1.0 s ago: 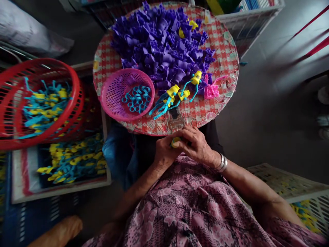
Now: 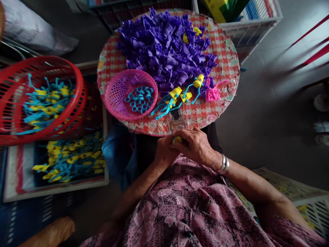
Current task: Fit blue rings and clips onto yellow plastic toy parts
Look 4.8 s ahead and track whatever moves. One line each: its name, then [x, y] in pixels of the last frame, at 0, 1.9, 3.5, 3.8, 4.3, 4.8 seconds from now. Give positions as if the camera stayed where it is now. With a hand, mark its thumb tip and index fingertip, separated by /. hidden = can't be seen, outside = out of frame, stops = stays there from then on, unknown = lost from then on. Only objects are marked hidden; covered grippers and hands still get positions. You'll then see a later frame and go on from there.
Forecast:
yellow toy part with blue ring and legs: [177, 140] [176, 140] [185, 153] [180, 144] [174, 140] [174, 141]
left hand: [183, 142]/[180, 144] [184, 144]/[178, 146] [189, 152]/[187, 151] [190, 145]/[187, 146] [185, 142]/[182, 143] [181, 139]/[177, 144]
right hand: [171, 142]/[174, 139] [177, 141]/[174, 134] [175, 138]/[172, 142] [179, 121]/[174, 128] [178, 127]/[174, 129] [173, 134]/[179, 138]

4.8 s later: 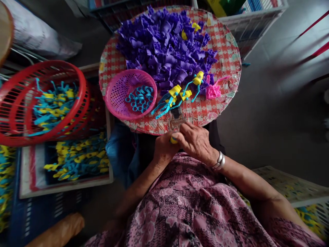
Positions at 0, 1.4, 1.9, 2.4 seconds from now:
left hand: [180, 138]/[176, 143] [184, 138]/[178, 142] [186, 141]/[180, 143] [185, 144]/[181, 146]

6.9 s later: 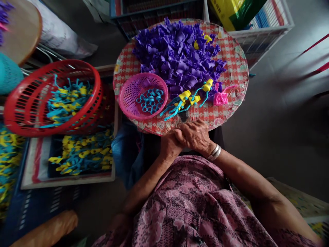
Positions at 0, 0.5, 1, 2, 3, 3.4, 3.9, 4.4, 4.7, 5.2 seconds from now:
yellow toy part with blue ring and legs: hidden hidden [175, 140] [183, 144] [196, 157] [194, 158] [184, 144] [184, 144] [184, 143] [189, 149]
right hand: [172, 131]/[181, 133] [173, 131]/[180, 134] [173, 130]/[180, 135] [192, 120]/[190, 136] [187, 137]/[188, 144] [184, 140]/[186, 146] [183, 131]/[180, 140] [184, 132]/[179, 140] [184, 132]/[180, 140] [187, 127]/[184, 134]

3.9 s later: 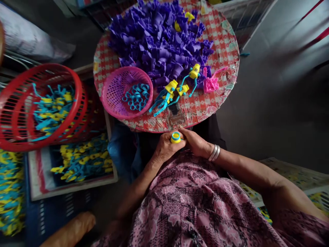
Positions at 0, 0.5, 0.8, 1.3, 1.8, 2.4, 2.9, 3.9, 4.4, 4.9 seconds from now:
yellow toy part with blue ring and legs: [176, 138] [177, 138] [177, 137] [183, 142] [187, 148] [161, 125] [167, 122] [172, 105] [175, 110] [169, 113]
left hand: [185, 142]/[182, 143] [184, 141]/[182, 141] [184, 141]/[182, 141] [185, 142]/[185, 139] [187, 148]/[187, 143] [179, 130]/[170, 130] [164, 104]/[172, 117] [173, 107]/[177, 112] [173, 109]/[178, 114] [169, 112]/[169, 108]
right hand: [174, 125]/[172, 135] [175, 125]/[171, 135] [176, 126]/[173, 135] [178, 120]/[175, 128] [179, 129]/[178, 133] [171, 120]/[171, 126] [170, 133]/[171, 117] [171, 103]/[168, 100] [173, 104]/[169, 105] [164, 121]/[167, 105]

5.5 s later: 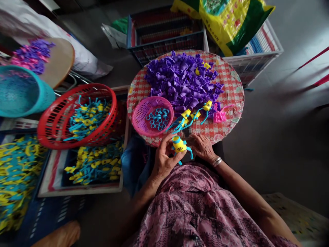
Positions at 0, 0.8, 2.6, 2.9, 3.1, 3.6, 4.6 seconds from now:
yellow toy part with blue ring and legs: [179, 145] [188, 143] [189, 133] [186, 138] [183, 139] [184, 148] [184, 147]
left hand: [185, 152]/[176, 137] [187, 136]/[185, 136] [184, 128]/[187, 126] [185, 134]/[187, 132] [181, 135]/[183, 132] [157, 137]/[185, 144] [185, 154]/[183, 141]
right hand: [190, 146]/[190, 135] [192, 144]/[183, 137] [192, 121]/[188, 123] [193, 122]/[188, 123] [185, 135]/[182, 131] [180, 156]/[177, 146] [183, 152]/[182, 143]

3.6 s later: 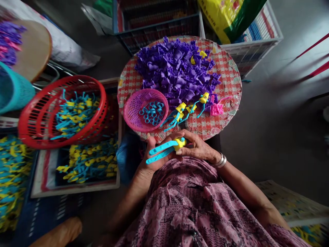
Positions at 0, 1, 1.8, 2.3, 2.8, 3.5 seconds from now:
yellow toy part with blue ring and legs: [179, 143] [180, 142] [175, 142] [174, 142] stops
left hand: [149, 133]/[181, 140] [181, 149]/[179, 136] [175, 144]/[174, 139] [178, 144]/[176, 140] [178, 144]/[174, 140] [175, 142]/[173, 138]
right hand: [175, 153]/[173, 141] [179, 148]/[177, 138] [177, 145]/[179, 140] stops

